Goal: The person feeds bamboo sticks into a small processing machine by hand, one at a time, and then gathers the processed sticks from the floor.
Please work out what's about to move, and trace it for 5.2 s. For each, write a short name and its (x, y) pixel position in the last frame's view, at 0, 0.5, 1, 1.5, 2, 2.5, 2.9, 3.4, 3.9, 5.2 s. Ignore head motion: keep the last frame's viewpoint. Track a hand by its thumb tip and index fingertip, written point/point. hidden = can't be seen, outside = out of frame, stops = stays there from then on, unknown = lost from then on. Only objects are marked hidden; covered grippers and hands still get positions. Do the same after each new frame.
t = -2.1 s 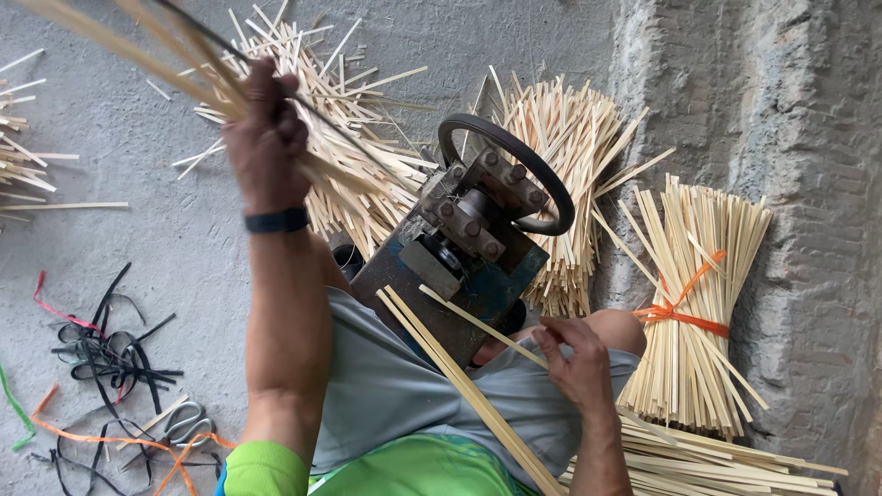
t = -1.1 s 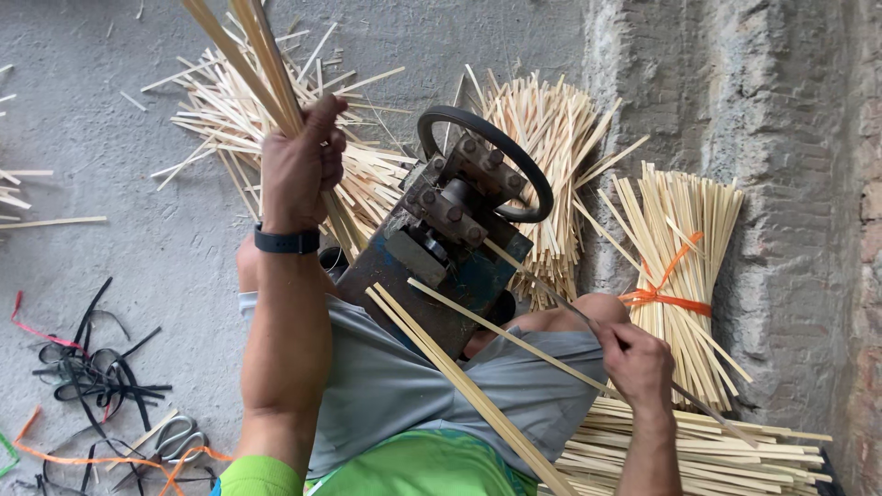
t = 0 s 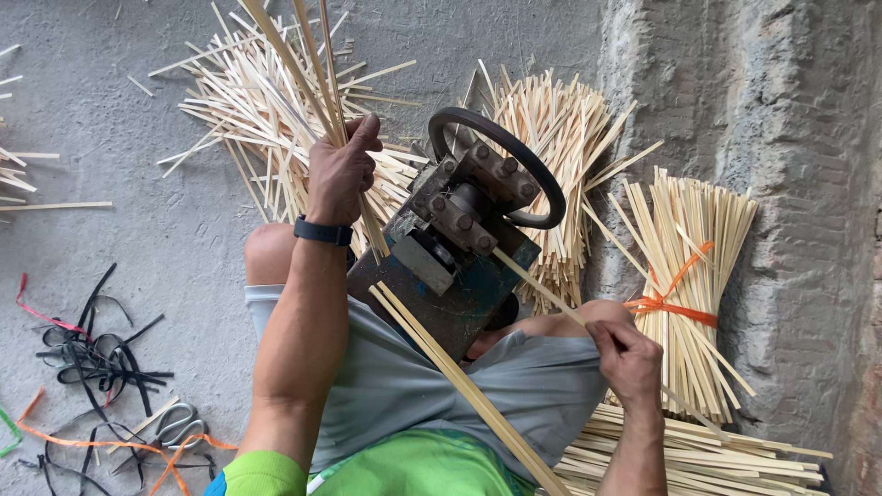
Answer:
bunch of bamboo strips: (324, 110) (327, 107) (254, 96) (259, 106) (317, 111) (251, 99) (249, 98) (486, 144) (270, 91) (334, 116)
thin bamboo strip: (606, 340) (454, 211) hidden hidden hidden hidden hidden hidden hidden hidden
thin bamboo strip: (477, 386) (477, 386) (489, 366) (598, 344) (464, 209) (338, 121) (330, 149) (569, 143) (620, 345) (398, 165)
left hand: (370, 118)/(377, 124) (381, 122)/(389, 134) (286, 82)/(301, 89) (291, 92)/(318, 97) (363, 116)/(366, 124) (297, 84)/(308, 86) (270, 94)/(291, 92) (493, 254)/(494, 240) (304, 100)/(336, 125) (389, 139)/(402, 124)
right hand: (592, 327)/(591, 324) (551, 298)/(556, 296) (489, 370)/(490, 368) (595, 341)/(596, 333) (552, 291)/(557, 285) (524, 333)/(527, 326) (489, 349)/(492, 338) (549, 246)/(539, 239) (600, 328)/(604, 327) (443, 269)/(421, 255)

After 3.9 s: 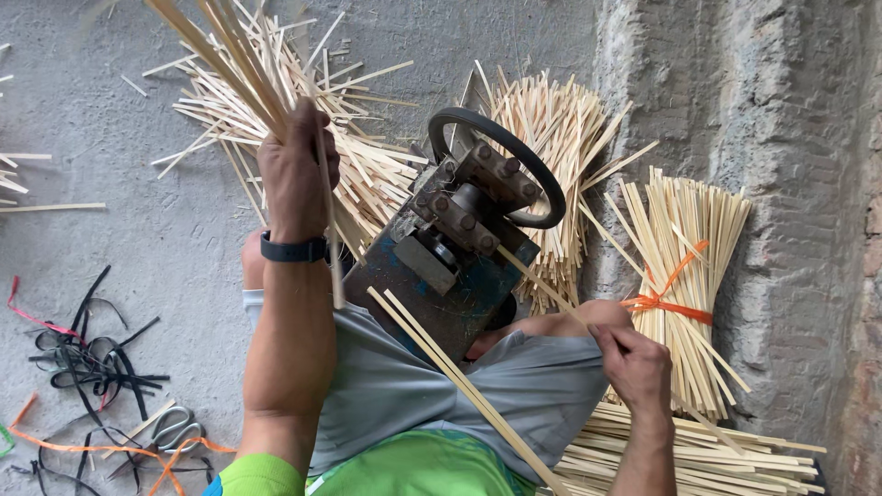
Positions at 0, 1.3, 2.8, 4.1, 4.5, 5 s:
bunch of bamboo strips: (262, 96) (325, 121) (351, 124) (306, 124) (306, 120) (243, 115)
thin bamboo strip: (613, 344) (390, 169) hidden hidden hidden hidden
thin bamboo strip: (478, 393) (478, 393) (478, 393) (457, 223) (341, 120) hidden
thin bamboo strip: (467, 393) (467, 393) (467, 393) (467, 393) (475, 365) (589, 345)
left hand: (296, 105)/(329, 130) (380, 144)/(393, 128) (349, 120)/(390, 131) (359, 130)/(357, 127) (354, 121)/(360, 127) (279, 106)/(292, 112)
right hand: (594, 329)/(597, 327) (436, 272)/(413, 258) (522, 300)/(524, 291) (546, 300)/(554, 287) (476, 376)/(481, 370) (588, 349)/(587, 343)

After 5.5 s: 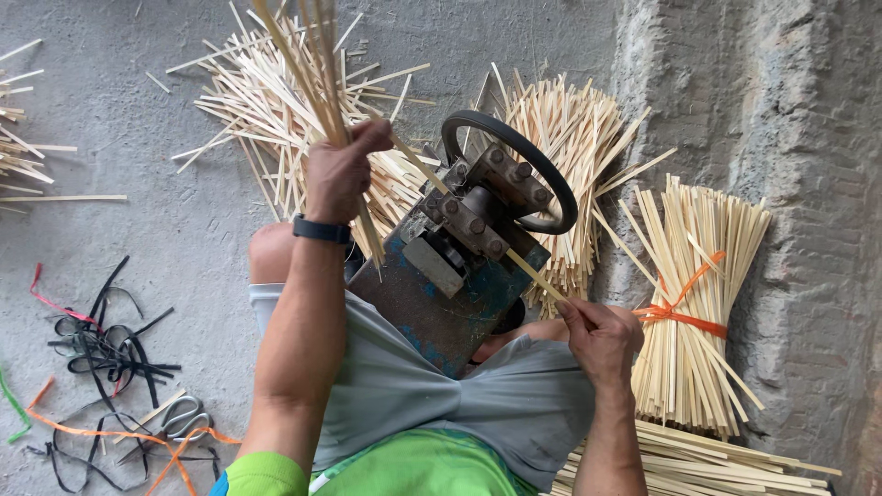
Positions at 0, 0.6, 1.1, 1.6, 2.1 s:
bunch of bamboo strips: (331, 117) (245, 89) (231, 104) (710, 276) (669, 203)
thin bamboo strip: (469, 215) (313, 133) hidden hidden hidden
left hand: (381, 128)/(379, 131) (287, 85)/(321, 80) (260, 99)/(273, 107) (538, 348)/(542, 322) (484, 361)/(484, 320)
right hand: (561, 306)/(569, 301) (547, 324)/(550, 317) (527, 339)/(531, 332) (558, 328)/(551, 302) (642, 251)/(622, 246)

